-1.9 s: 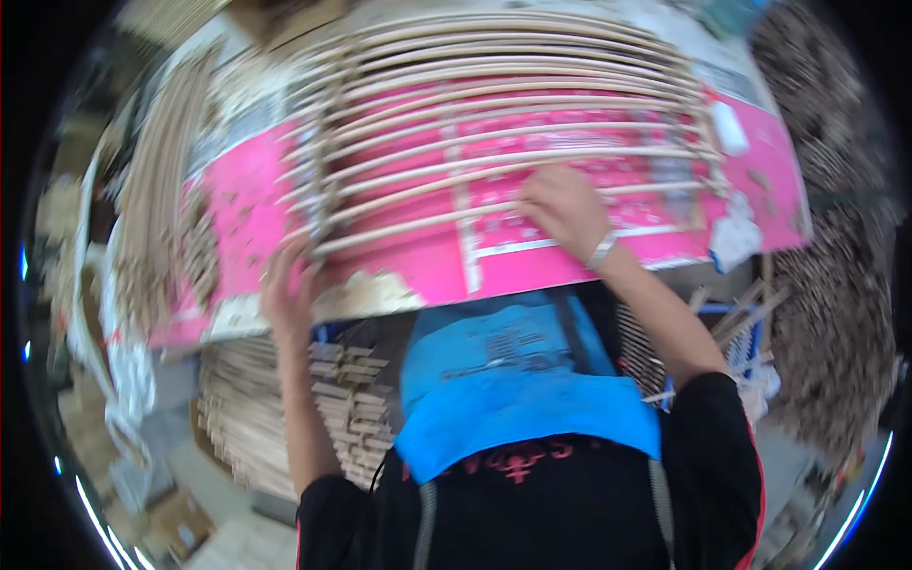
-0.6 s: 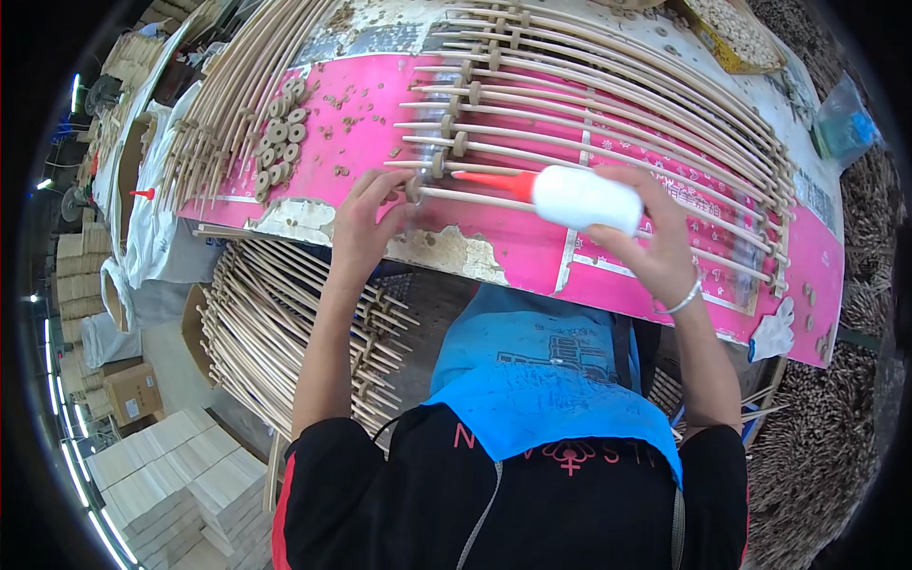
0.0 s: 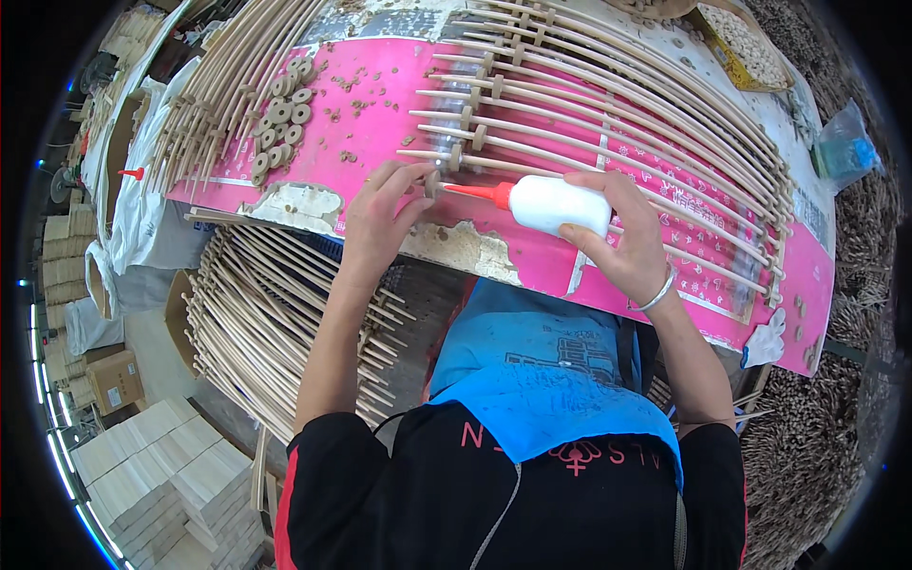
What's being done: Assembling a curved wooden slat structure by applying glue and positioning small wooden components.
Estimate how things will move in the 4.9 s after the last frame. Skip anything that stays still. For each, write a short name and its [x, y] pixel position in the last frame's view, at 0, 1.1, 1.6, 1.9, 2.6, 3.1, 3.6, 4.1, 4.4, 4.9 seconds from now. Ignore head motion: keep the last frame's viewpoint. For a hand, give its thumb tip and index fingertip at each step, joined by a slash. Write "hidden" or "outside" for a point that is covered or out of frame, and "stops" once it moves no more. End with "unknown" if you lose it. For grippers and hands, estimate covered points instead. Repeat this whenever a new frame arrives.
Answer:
white glue bottle with red nozzle: [556, 205] [801, 260] stops
long wooden rod with ball tip: [616, 229] [616, 229] [596, 227] [598, 229] [586, 219] [616, 222] [611, 212] [616, 216] [607, 221] [601, 219]
small brown ring: [433, 185] [396, 171] [406, 184] [418, 184] [385, 177] [374, 176] [360, 170] [356, 179] [421, 178] [413, 186]
left hand: [427, 203]/[428, 171] [418, 191]/[426, 155] [417, 207]/[421, 170] [426, 205]/[430, 173] [414, 194]/[425, 163] [411, 194]/[416, 162] [406, 189]/[407, 161] [400, 195]/[401, 166] [440, 195]/[446, 164] [430, 206]/[434, 172]
right hand: [567, 232]/[572, 182] [797, 264]/[806, 271] [662, 259]/[671, 243] [660, 256]/[664, 247] [634, 236]/[643, 228] [616, 229]/[627, 224] [596, 217]/[604, 214] [606, 224]/[618, 218] [644, 233]/[652, 230] [635, 235]/[648, 216]

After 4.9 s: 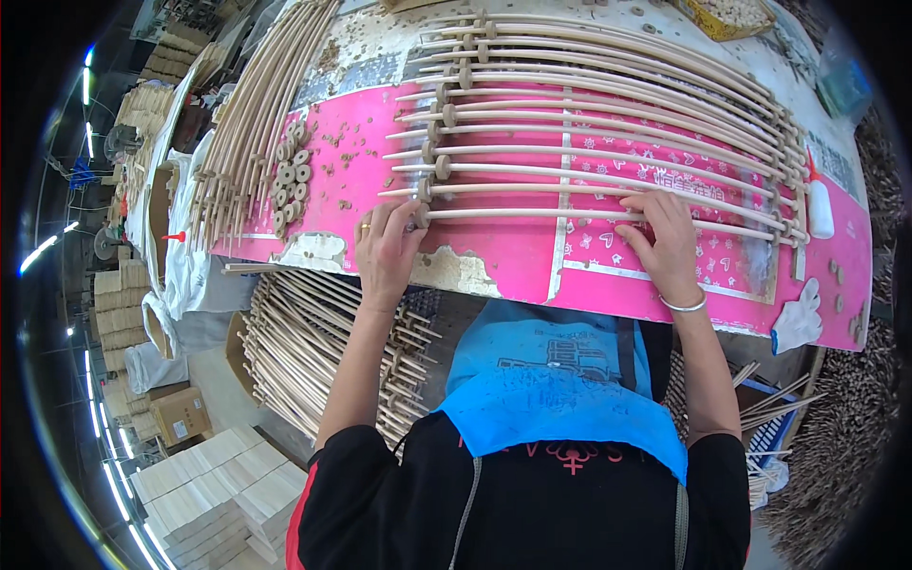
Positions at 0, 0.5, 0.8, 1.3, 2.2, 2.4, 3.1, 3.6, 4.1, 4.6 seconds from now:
long wooden rod with ball tip: [598, 215] [594, 208] [615, 193] [634, 193] stops
small brown ring: [420, 215] [405, 207] [424, 191] stops
left hand: [421, 235]/[416, 204] [493, 271]/[497, 251] [519, 268]/[524, 247] [517, 266]/[524, 244] [514, 268]/[524, 241] [515, 268]/[526, 242] [493, 252]/[504, 232] [488, 252]/[501, 230] [482, 259]/[491, 232] [569, 56]/[577, 43]
right hand: [622, 227]/[630, 204] [640, 216]/[643, 208] [667, 175]/[668, 167] [663, 159]/[663, 151] [664, 170]/[668, 146] [689, 183]/[694, 163] [682, 257]/[682, 250] [674, 255]/[676, 249] [671, 258]/[677, 251] [673, 271]/[678, 261]

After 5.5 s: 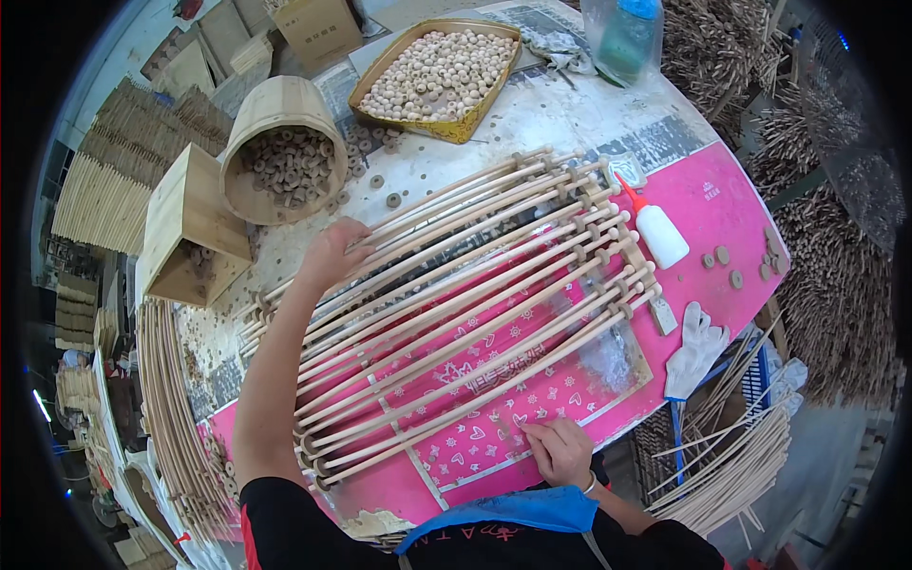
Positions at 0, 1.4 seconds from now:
small bunch of wooden rods with rings: [406, 219] outside
left hand: [370, 251]/[368, 234] outside
right hand: [531, 435]/[529, 426] [543, 397]/[539, 387]

